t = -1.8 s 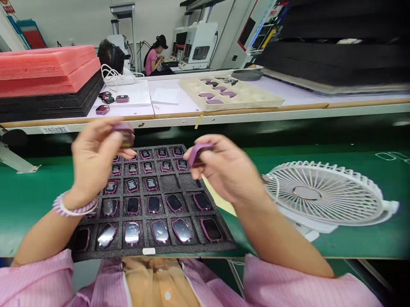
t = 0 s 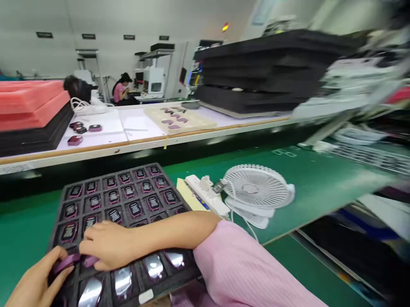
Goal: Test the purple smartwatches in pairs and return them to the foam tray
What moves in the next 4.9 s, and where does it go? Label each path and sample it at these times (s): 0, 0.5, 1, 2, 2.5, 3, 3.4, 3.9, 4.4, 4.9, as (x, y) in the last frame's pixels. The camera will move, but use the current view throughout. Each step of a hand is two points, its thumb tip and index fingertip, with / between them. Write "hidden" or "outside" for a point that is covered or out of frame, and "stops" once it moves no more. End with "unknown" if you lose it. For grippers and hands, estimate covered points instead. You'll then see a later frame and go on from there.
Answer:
purple smartwatch: hidden (108, 183) (112, 193) (108, 194) (109, 194) (110, 196) (109, 195) (109, 195) (107, 192) (113, 192)
purple smartwatch: (90, 260) (112, 186) (125, 190) (126, 192) (126, 192) (126, 192) (127, 192) (126, 192) (126, 190) (130, 188)
right hand: (88, 265)/(87, 252) (113, 186)/(106, 182) (128, 191)/(118, 183) (128, 194)/(118, 186) (130, 193)/(119, 185) (130, 194)/(120, 185) (130, 194)/(120, 185) (130, 195)/(121, 185) (128, 189)/(120, 181) (129, 185)/(125, 181)

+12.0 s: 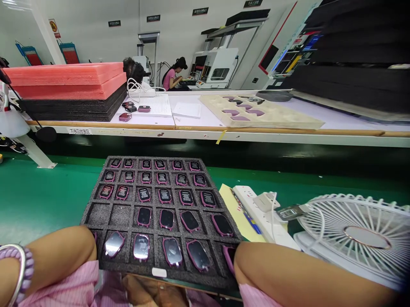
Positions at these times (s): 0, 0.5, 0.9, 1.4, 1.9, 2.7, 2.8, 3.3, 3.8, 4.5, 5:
purple smartwatch: hidden hidden (80, 98) (150, 117) (161, 121) (160, 84) (162, 62) (163, 55) (157, 110) (153, 144) (152, 144)
purple smartwatch: hidden hidden hidden (185, 112) (190, 117) (192, 76) (198, 51) (208, 31) (186, 108) (172, 145) (185, 146)

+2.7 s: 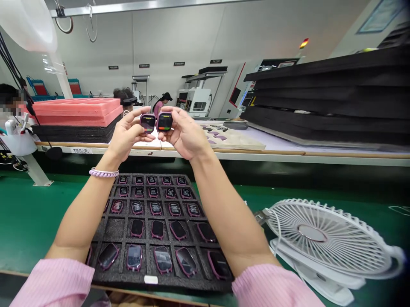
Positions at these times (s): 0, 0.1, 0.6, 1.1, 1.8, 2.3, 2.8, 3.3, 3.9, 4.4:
purple smartwatch: (148, 122) (149, 111) (149, 108) (146, 137) (144, 160) (143, 159) (113, 181) (83, 203) (95, 225) (96, 219)
purple smartwatch: (165, 121) (166, 110) (168, 105) (162, 138) (157, 161) (163, 160) (148, 179) (134, 199) (114, 223) hidden
left hand: (145, 131)/(151, 109) (147, 124)/(151, 96) (153, 121)/(151, 88) (154, 147)/(149, 125) (149, 164)/(146, 153) (144, 162)/(143, 150) unknown
right hand: (168, 109)/(162, 112) (170, 97)/(163, 100) (164, 119)/(163, 95) (163, 150)/(160, 128) (156, 165)/(155, 152) (167, 160)/(165, 149) unknown

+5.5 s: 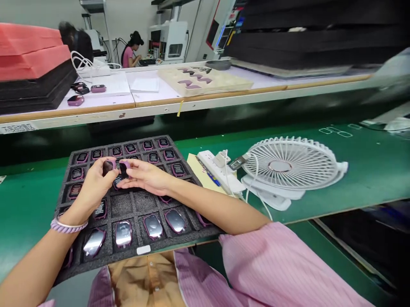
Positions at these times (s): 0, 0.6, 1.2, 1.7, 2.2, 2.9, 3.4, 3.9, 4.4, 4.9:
purple smartwatch: (124, 168) (123, 168) (124, 170) (125, 170) (125, 170) (125, 171) (124, 170) (131, 165) stops
right hand: (122, 174)/(121, 165) (128, 173)/(118, 163) (129, 176)/(121, 163) (130, 175)/(122, 162) (129, 176)/(122, 163) (131, 177)/(123, 163) (131, 177)/(123, 163) (133, 162)/(127, 157) (133, 173)/(128, 161) (134, 174)/(129, 162)

